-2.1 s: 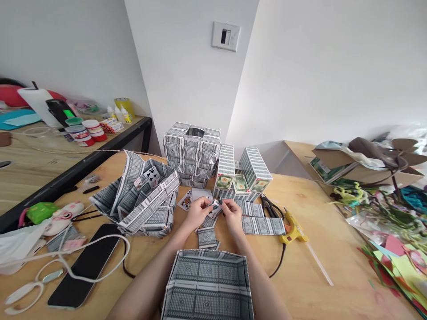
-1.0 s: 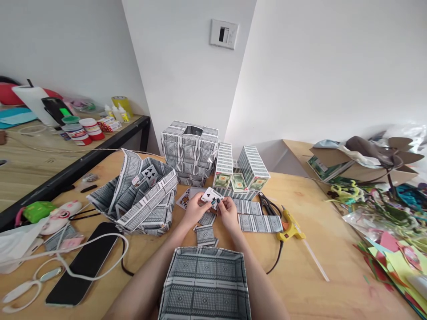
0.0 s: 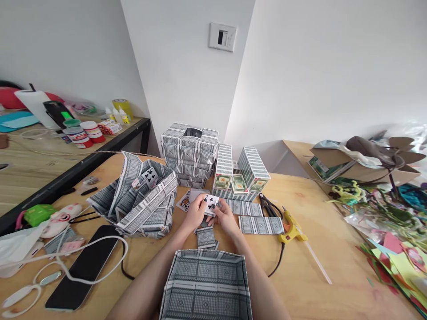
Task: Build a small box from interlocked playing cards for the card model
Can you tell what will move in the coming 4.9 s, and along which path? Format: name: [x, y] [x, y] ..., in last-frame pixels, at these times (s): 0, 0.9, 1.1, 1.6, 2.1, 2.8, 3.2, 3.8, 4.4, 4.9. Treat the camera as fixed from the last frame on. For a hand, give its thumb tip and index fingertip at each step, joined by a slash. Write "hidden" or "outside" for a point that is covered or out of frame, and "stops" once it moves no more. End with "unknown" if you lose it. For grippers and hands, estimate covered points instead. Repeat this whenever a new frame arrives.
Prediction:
folded black-suit playing card: [211, 204] [210, 208] [209, 208] [211, 209] [211, 208] [210, 212] stops
folded black-suit playing card: [210, 206] [209, 209] [209, 209] [210, 210] [211, 209] [209, 213] stops
left hand: [205, 202]/[210, 198] [204, 203]/[208, 201] [204, 203]/[209, 202] [207, 201]/[208, 207] [208, 202]/[210, 203] [206, 204]/[209, 206] [207, 206]/[210, 209] [209, 206]/[208, 210] stops
right hand: [213, 207]/[214, 203] [216, 205]/[215, 203] [216, 206]/[216, 204] [217, 203]/[218, 205] [218, 201]/[217, 205] [215, 206]/[214, 214] [213, 207]/[213, 212] [214, 208]/[213, 213] [216, 210]/[211, 211] [217, 211]/[211, 209]

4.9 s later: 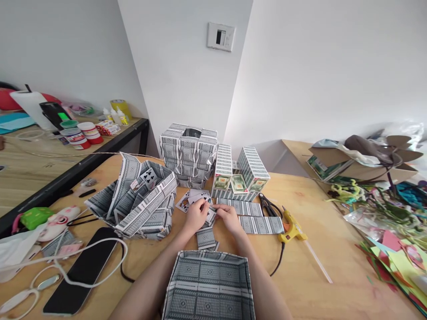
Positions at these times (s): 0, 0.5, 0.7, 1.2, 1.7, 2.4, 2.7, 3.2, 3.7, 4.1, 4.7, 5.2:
folded black-suit playing card: [210, 214] [209, 210] [210, 209] [210, 209] [211, 208] [208, 207] [211, 208] [210, 206] [211, 210] [211, 211] [219, 203] [222, 202]
folded black-suit playing card: [209, 216] [209, 211] [209, 210] [209, 210] [210, 209] [208, 209] [209, 208] [209, 207] [209, 210] [209, 211] [207, 199] [206, 204]
left hand: [208, 203]/[205, 212] [206, 201]/[205, 207] [210, 205]/[209, 206] [207, 203]/[208, 208] [209, 205]/[210, 206] [206, 201]/[206, 205] [209, 203]/[209, 202] [205, 202]/[208, 194] [205, 203]/[209, 197] [207, 204]/[213, 201] [201, 200]/[201, 196] [209, 206]/[210, 199]
right hand: [217, 212]/[211, 209] [215, 207]/[213, 207] [215, 206]/[214, 208] [215, 207]/[214, 206] [217, 205]/[216, 206] [212, 210]/[216, 206] [214, 206]/[214, 208] [214, 205]/[213, 207] [215, 210]/[214, 206] [213, 210]/[209, 204] [224, 200]/[216, 204] [229, 199]/[220, 200]

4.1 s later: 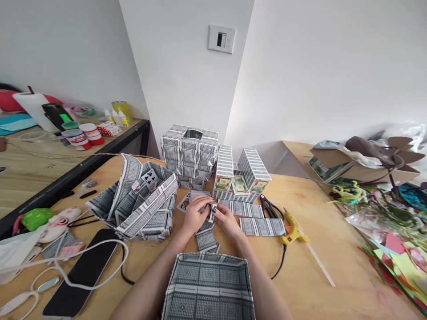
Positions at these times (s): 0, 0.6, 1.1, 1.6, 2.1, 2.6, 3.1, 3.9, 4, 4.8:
folded black-suit playing card: [212, 212] [220, 204] [223, 204] [220, 206] [217, 207] stops
folded black-suit playing card: [210, 212] [208, 201] [207, 205] [212, 207] [211, 207] [210, 208] [212, 209] stops
left hand: [208, 206]/[214, 202] [202, 202]/[202, 197] [210, 208]/[211, 200] [211, 215]/[212, 213] [209, 215]/[210, 213] [209, 215]/[210, 214] [209, 217]/[211, 215] [216, 219]/[218, 200] stops
right hand: [214, 211]/[210, 205] [225, 202]/[217, 205] [230, 200]/[221, 201] [222, 203]/[219, 202] [219, 204]/[217, 202] [218, 205]/[216, 203] [219, 205]/[216, 204] [219, 206]/[218, 205] [219, 206]/[218, 205] [218, 207]/[221, 204]

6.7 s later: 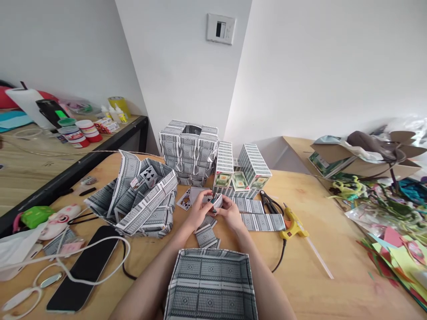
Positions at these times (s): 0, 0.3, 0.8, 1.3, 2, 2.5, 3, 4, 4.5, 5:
left hand: [213, 203]/[213, 193] [214, 204]/[216, 195] [214, 209]/[215, 194] [215, 214]/[218, 196] [210, 211]/[218, 196] [209, 210]/[217, 195] [208, 209]/[216, 195] [206, 207]/[215, 194] [211, 207]/[215, 193] [207, 198]/[206, 204]
right hand: [215, 210]/[217, 196] [215, 209]/[220, 193] [217, 208]/[219, 194] [222, 204]/[220, 193] [222, 201]/[218, 197] [222, 200]/[218, 199] [222, 201]/[218, 198] [216, 205]/[214, 199] [218, 204]/[218, 204] [213, 209]/[215, 207]

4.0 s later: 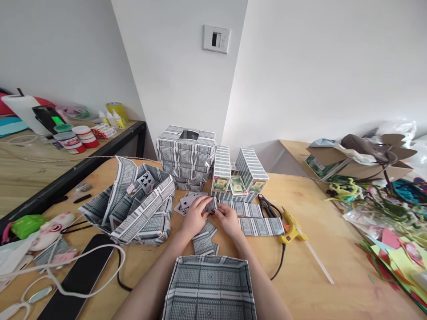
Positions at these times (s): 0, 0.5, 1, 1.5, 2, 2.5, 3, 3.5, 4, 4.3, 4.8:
folded black-suit playing card: [211, 205] [212, 206] [208, 211] [207, 229] stops
folded black-suit playing card: [210, 206] [211, 207] [208, 212] [207, 229] stops
flat clubs playing card: [189, 201] [189, 201] [189, 201] [202, 203] [202, 204] [209, 206] [216, 207] [218, 207] [216, 206] stops
left hand: [204, 213]/[213, 199] [209, 212]/[213, 198] [205, 204]/[204, 209] [201, 208]/[201, 196] [202, 208]/[201, 198] [214, 214]/[212, 199] [199, 204]/[199, 193] [199, 208]/[198, 194] [202, 203]/[196, 193] [207, 207]/[204, 192] [203, 208]/[205, 191]
right hand: [214, 210]/[212, 204] [216, 209]/[216, 209] [211, 214]/[213, 212] [228, 209]/[223, 208] [232, 206]/[229, 206] [216, 210]/[214, 210] [221, 207]/[222, 203] [225, 207]/[225, 203] [222, 205]/[225, 203] [216, 207]/[215, 204] [217, 208]/[213, 210]

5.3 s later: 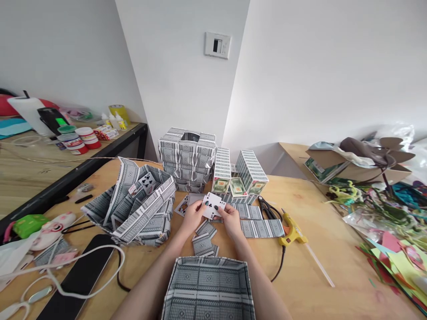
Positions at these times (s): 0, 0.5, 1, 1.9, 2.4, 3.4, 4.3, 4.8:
left hand: [207, 206]/[210, 205] [206, 204]/[208, 204] [205, 204]/[206, 206] [206, 204]/[206, 208] [205, 203]/[205, 210] [210, 210]/[211, 210] [209, 211]/[205, 215] [208, 207]/[210, 206]
right hand: [217, 207]/[216, 205] [218, 205]/[216, 207] [218, 206]/[216, 206] [217, 206]/[216, 209] [217, 207]/[216, 209] [218, 209]/[220, 215] stops

